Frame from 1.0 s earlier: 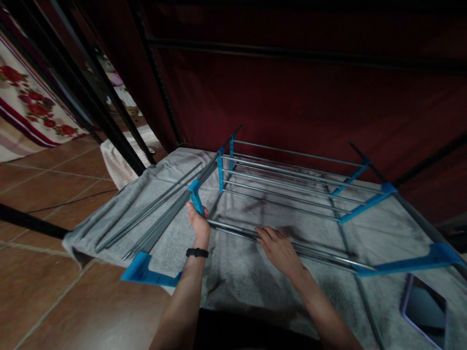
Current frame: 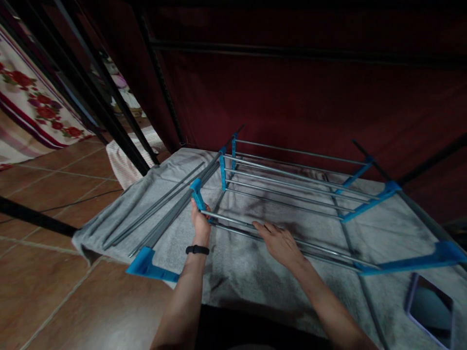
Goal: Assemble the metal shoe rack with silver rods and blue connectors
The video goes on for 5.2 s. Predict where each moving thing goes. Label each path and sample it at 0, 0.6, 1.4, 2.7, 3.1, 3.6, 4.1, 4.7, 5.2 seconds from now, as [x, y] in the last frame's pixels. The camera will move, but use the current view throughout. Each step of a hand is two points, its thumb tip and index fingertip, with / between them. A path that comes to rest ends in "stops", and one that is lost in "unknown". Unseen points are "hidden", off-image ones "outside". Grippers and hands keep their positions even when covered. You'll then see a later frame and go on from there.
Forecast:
right hand: [269, 236]/[253, 225] [268, 232]/[254, 220] [267, 238]/[253, 227] [264, 235]/[253, 226] [261, 235]/[252, 226] [261, 235]/[259, 227] [269, 238]/[271, 237] stops

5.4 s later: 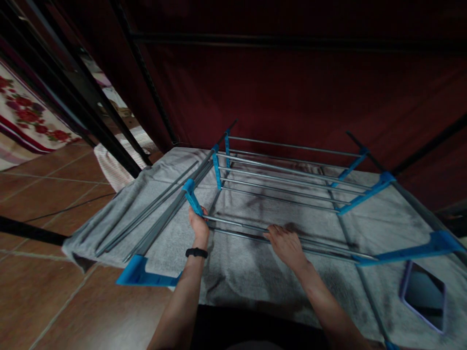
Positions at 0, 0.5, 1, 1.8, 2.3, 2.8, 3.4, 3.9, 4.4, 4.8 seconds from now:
right hand: [266, 234]/[269, 236] [266, 233]/[268, 236] [266, 233]/[267, 233] [262, 244]/[256, 237] stops

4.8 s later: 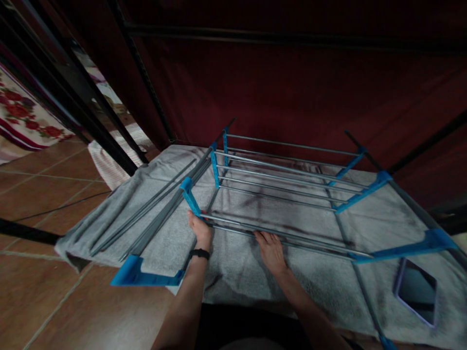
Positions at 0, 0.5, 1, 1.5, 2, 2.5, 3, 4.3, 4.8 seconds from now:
left hand: [187, 212]/[202, 216] [187, 212]/[204, 215] [200, 219]/[201, 215] [205, 219]/[204, 222] [204, 224]/[203, 215] stops

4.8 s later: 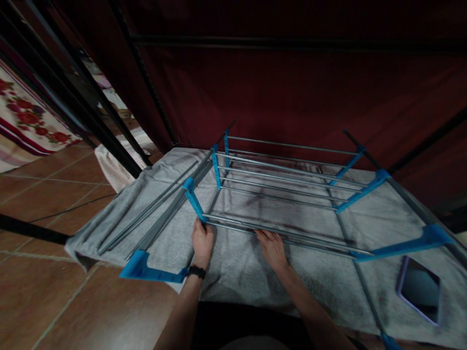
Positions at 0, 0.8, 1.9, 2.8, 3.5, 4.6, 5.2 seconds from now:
right hand: [261, 239]/[253, 231] [258, 239]/[254, 231] [260, 239]/[261, 239] [260, 238]/[260, 240] [266, 239]/[269, 238] stops

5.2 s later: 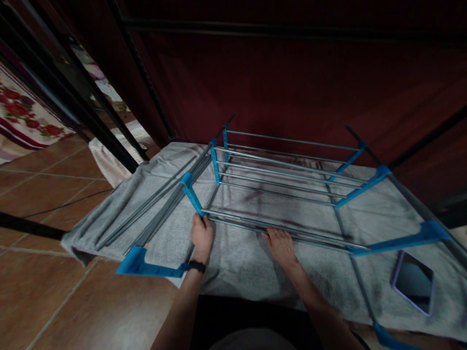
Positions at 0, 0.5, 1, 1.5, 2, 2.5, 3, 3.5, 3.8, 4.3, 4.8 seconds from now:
left hand: [205, 218]/[204, 215] [205, 218]/[205, 216] [205, 218]/[204, 216] [205, 218]/[205, 216] [205, 217]/[205, 216] [204, 218]/[205, 215] [203, 220]/[202, 212] [205, 220]/[196, 209] [205, 219]/[200, 213] [204, 219]/[201, 214] [205, 220]/[204, 213]
right hand: [264, 234]/[267, 235] [263, 234]/[267, 235] [263, 235]/[267, 235] [263, 234]/[266, 234] [263, 234]/[267, 234] [264, 235]/[266, 236] [264, 235]/[266, 235] [274, 236]/[273, 233] [276, 237]/[275, 236] stops

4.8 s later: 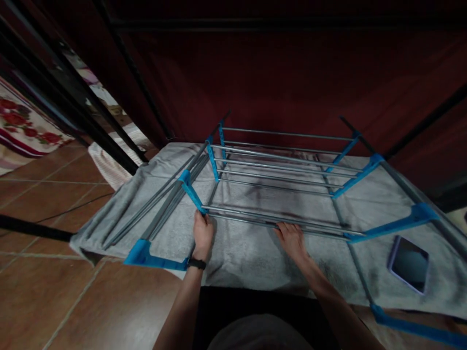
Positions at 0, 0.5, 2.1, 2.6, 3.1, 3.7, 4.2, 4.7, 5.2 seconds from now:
gray metal rod: hidden hidden hidden hidden hidden [180, 199] [163, 187] [141, 171] [56, 268]
left hand: [206, 216]/[205, 210] [208, 220]/[200, 210] [164, 233]/[155, 227] [164, 232]/[159, 224] [164, 232]/[165, 228] [168, 237]/[168, 227] unknown

